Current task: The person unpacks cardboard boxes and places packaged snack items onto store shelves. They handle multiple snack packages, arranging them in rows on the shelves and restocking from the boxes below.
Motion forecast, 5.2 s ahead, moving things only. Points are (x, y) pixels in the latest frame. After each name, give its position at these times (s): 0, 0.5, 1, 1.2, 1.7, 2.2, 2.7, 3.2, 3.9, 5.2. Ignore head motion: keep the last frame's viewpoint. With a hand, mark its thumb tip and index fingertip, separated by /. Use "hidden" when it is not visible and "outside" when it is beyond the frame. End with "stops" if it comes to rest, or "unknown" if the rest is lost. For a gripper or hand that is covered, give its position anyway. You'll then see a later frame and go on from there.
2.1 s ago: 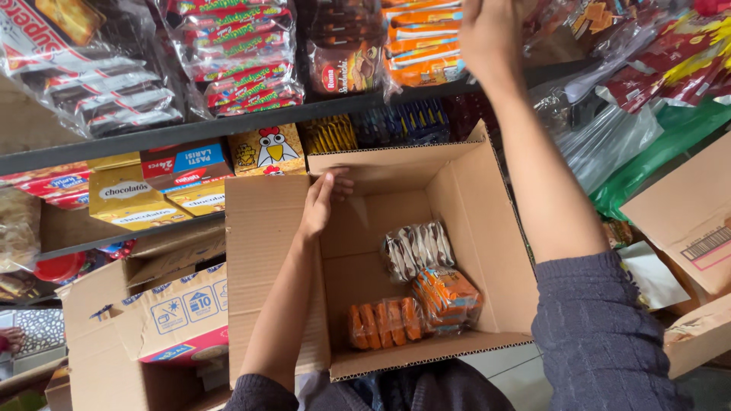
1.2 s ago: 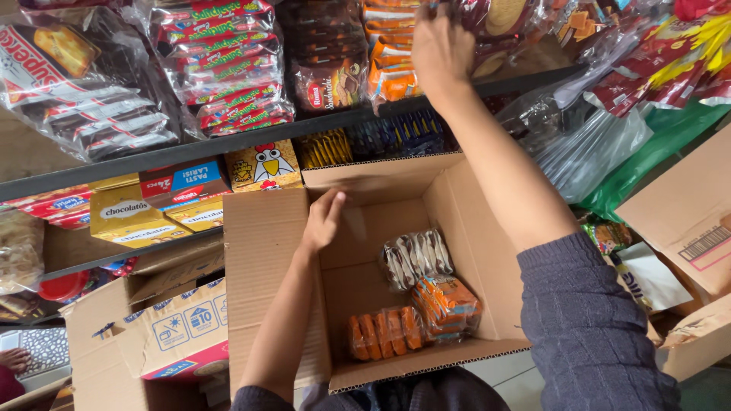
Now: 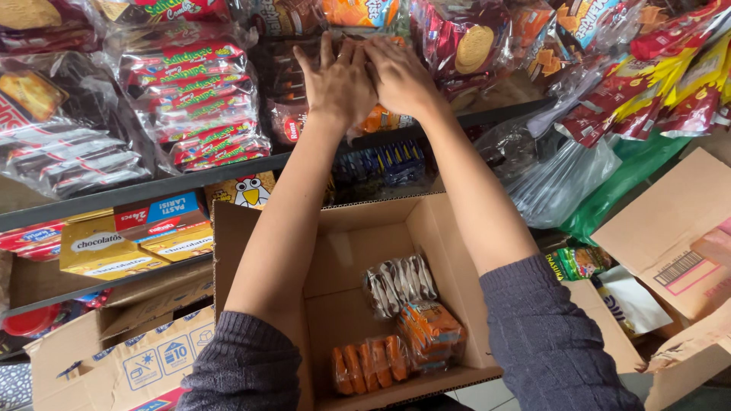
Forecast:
white and brown cracker multipack: (400, 283) (400, 283) (400, 283) (400, 283) (400, 283) (400, 283) (411, 290) (398, 286) (376, 278) (408, 122)
left hand: (362, 71)/(359, 41) (365, 65)/(357, 39) (377, 110)/(373, 76) (380, 137)/(380, 96) (402, 233)/(406, 205) (393, 287)/(395, 259) (397, 328)/(394, 262) (400, 295)/(376, 246) (367, 245)/(374, 256) (381, 181)/(414, 137)
right hand: (366, 58)/(362, 31) (373, 62)/(369, 37) (388, 102)/(384, 78) (393, 125)/(390, 91) (417, 219)/(419, 215) (407, 272)/(420, 261) (407, 279)/(395, 246) (408, 276)/(395, 241) (407, 305)/(366, 232) (430, 155)/(451, 141)

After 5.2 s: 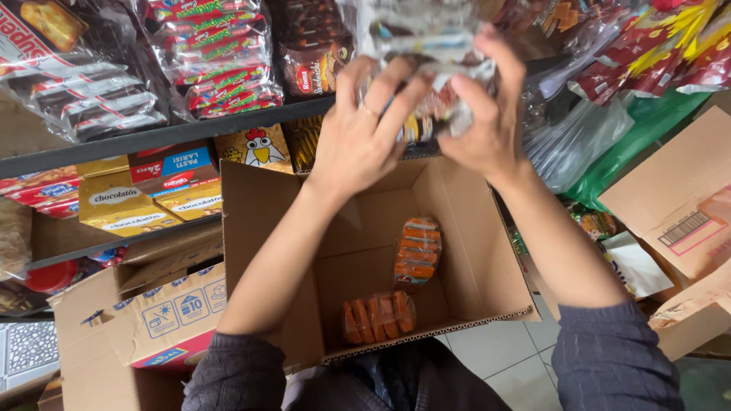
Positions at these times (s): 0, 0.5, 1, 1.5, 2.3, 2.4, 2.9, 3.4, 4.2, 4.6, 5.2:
white and brown cracker multipack: (420, 63) (404, 2) outside (397, 3) (402, 17) (402, 17) (402, 17) hidden hidden hidden hidden
orange cracker multipack: (417, 251) (417, 251) (417, 251) (417, 251) (417, 251) (417, 251) (417, 251) (417, 251) (421, 245) (422, 255) (420, 219)
left hand: (392, 127)/(426, 74) (389, 59)/(423, 6) (396, 61)/outside (408, 53)/outside (402, 130)/(404, 86) (406, 140)/(404, 96) (424, 188)/(424, 166) (432, 248)/(423, 233) (432, 270)/(417, 228) (439, 260)/(421, 215) (390, 195)/(399, 179)
right hand: (440, 103)/(462, 80) (405, 72)/outside (394, 67)/outside (404, 57)/outside (413, 122)/(421, 53) (415, 128)/(422, 62) (437, 178)/(434, 150) (434, 229)/(442, 223) (437, 243)/(440, 236) (418, 216)/(431, 219) (454, 126)/(431, 140)

